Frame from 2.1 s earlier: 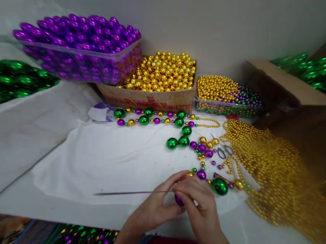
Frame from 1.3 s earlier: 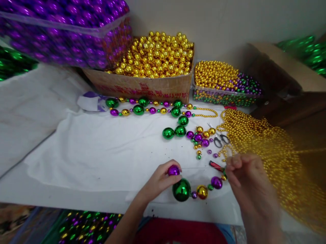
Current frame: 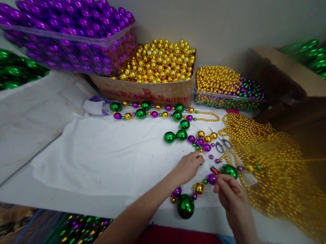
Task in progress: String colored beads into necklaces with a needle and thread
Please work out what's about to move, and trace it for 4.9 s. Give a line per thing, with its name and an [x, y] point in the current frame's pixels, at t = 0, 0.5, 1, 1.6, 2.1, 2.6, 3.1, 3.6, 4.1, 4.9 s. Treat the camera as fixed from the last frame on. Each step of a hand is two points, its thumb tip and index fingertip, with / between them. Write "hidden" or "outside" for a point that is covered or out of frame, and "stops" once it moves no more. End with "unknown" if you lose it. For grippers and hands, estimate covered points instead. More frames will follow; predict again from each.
long metal needle: [204, 155] [199, 171] [195, 171] [190, 173] [174, 160] [179, 160] hidden hidden hidden [214, 139]
partly strung multicolored bead necklace: [185, 206] [185, 206] [185, 206] [185, 206] [185, 206] [185, 206] [176, 188] [176, 192] [175, 185] [176, 185]
small green bead: [201, 163] [175, 153] [173, 153] [185, 168] [182, 175] [178, 184] [173, 177] [170, 172] [167, 168] [171, 168]
left hand: [201, 164]/[206, 165] [175, 153]/[177, 151] [172, 153]/[175, 151] [184, 161]/[187, 163] [183, 165]/[187, 172] [188, 172]/[190, 158] [180, 174]/[182, 180] [177, 173]/[179, 176] [177, 167]/[176, 169] [179, 170]/[179, 168]
right hand: [218, 179]/[216, 178] [213, 186]/[211, 181] [212, 187]/[210, 185] [198, 178]/[198, 176] [192, 177]/[187, 178] [201, 173]/[197, 172] [232, 161]/[227, 165] [225, 170]/[221, 168] [228, 164]/[225, 167] [227, 163]/[223, 160]

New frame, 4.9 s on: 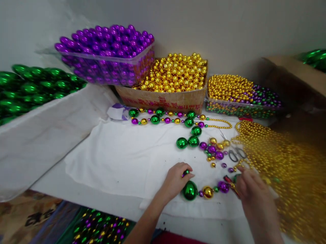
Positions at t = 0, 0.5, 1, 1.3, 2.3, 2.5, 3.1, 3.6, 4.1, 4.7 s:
long metal needle: [229, 146] [232, 156] [231, 157] [208, 161] [205, 178] [204, 177] [201, 176] [196, 176] [199, 174] [193, 173]
small green bead: [187, 172] [200, 177] stops
medium gold bead: [213, 142] [213, 142] [213, 135] [184, 159] [180, 157] [181, 159] [183, 160] [181, 160] [181, 161] [180, 163]
left hand: [193, 176]/[193, 174] [211, 150]/[213, 153] [214, 139]/[216, 134] [182, 160]/[184, 155] [176, 157]/[181, 155] [179, 159]/[182, 157] [180, 161]/[184, 159] [178, 158]/[182, 157] [178, 159]/[182, 159] [177, 159]/[182, 160]
right hand: [245, 172]/[239, 168] [244, 179]/[239, 178] [243, 183]/[237, 179] [228, 186]/[222, 181] [229, 196]/[221, 192] [224, 194]/[217, 192] [219, 191]/[213, 188] [212, 195]/[205, 188] [216, 187]/[213, 185] [209, 190]/[197, 180]

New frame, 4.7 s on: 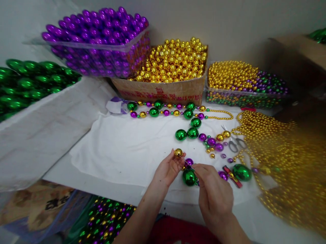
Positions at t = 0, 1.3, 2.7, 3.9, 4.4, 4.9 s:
long metal needle: [187, 163] [190, 158] [235, 147] [201, 166] [201, 165] [196, 162]
medium gold bead: [178, 154] [182, 155] [212, 172] stops
small purple bead: [223, 156] [223, 156] [223, 156] [181, 147] [179, 147] [191, 156]
left hand: [175, 150]/[179, 151] [176, 147]/[182, 148] [224, 158]/[228, 158] [179, 148]/[181, 147] [177, 148]/[180, 146] [189, 154]/[190, 152]
right hand: [203, 179]/[191, 170] [194, 162]/[189, 164] [251, 175]/[244, 169] [225, 184]/[221, 184] [223, 182]/[219, 181] [204, 170]/[201, 168]

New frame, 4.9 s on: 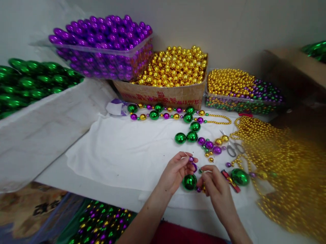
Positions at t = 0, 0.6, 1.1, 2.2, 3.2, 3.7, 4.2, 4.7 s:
long metal needle: [196, 166] [182, 153] [205, 148] hidden [197, 164] [193, 165] stops
large green bead: [180, 138] [180, 138] [180, 138] [176, 146] [175, 154] [174, 153] stops
left hand: [189, 157]/[190, 156] [184, 154]/[185, 156] [181, 142]/[180, 142] [180, 150]/[175, 140] [172, 152]/[175, 152] [169, 151]/[175, 150] [165, 150]/[171, 149] [167, 151]/[170, 151]
right hand: [204, 173]/[200, 171] [201, 166]/[198, 171] [224, 167]/[222, 165] unknown

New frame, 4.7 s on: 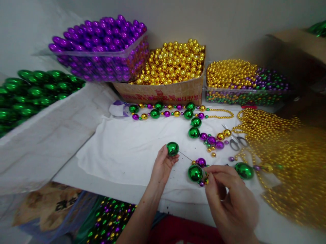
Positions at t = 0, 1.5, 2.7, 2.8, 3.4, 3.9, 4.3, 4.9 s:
long metal needle: [192, 161] [183, 156] [174, 135] [181, 129] [275, 113] [258, 126] [246, 135] [234, 144]
partly strung multicolored bead necklace: [195, 173] [195, 173] [196, 197] [193, 186] [199, 211] [203, 208] [203, 204] [202, 204]
small green bead: hidden hidden hidden hidden [171, 206] [179, 186] [180, 180] hidden
medium gold bead: hidden hidden hidden hidden [169, 198] [178, 178] [178, 174] hidden
small purple bead: hidden hidden hidden hidden hidden [178, 170] [176, 167] [172, 164]
large green bead: [172, 148] [177, 150] [194, 188] [204, 193] [179, 186] [178, 177] [177, 170] [177, 163]
left hand: [167, 148]/[171, 147] [172, 149]/[176, 149] [198, 169]/[201, 172] [199, 171]/[202, 174] [195, 178]/[193, 183] [193, 159]/[193, 161] [193, 158]/[193, 157] [208, 149]/[213, 151]
right hand: [210, 178]/[207, 179] [184, 161]/[181, 167] [208, 150]/[203, 152] [209, 149]/[205, 151] [241, 156]/[239, 158] [246, 152]/[244, 152] [278, 154]/[277, 156] [247, 165]/[244, 162]

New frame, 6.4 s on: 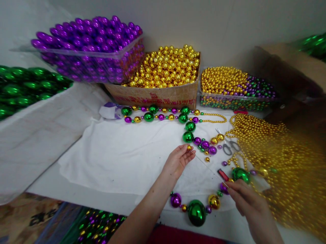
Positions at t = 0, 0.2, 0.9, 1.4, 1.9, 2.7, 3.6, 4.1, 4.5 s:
long metal needle: [209, 165] [209, 165] [208, 168] [202, 158] [201, 162] [210, 158] [217, 158] [215, 162] [204, 166]
small gold bead: [189, 148] [189, 148] [188, 148] [205, 164] [201, 170] [195, 179] stops
medium purple bead: [197, 141] [197, 141] [197, 141] [197, 141] [197, 141] [197, 141] [191, 148] [187, 152] [179, 150]
left hand: [188, 146]/[188, 147] [187, 147]/[188, 147] [186, 146]/[186, 148] [203, 161]/[201, 160] [207, 170]/[204, 169] [200, 160]/[199, 158] [194, 151]/[199, 148] [188, 152]/[187, 148] [179, 151]/[179, 145]
right hand: [228, 190]/[224, 186] [226, 191]/[224, 186] [227, 191]/[223, 184] [213, 182]/[214, 178] [208, 182]/[203, 180] [233, 181]/[232, 184] [235, 180]/[234, 185] [233, 185]/[232, 184] [227, 188]/[226, 189]

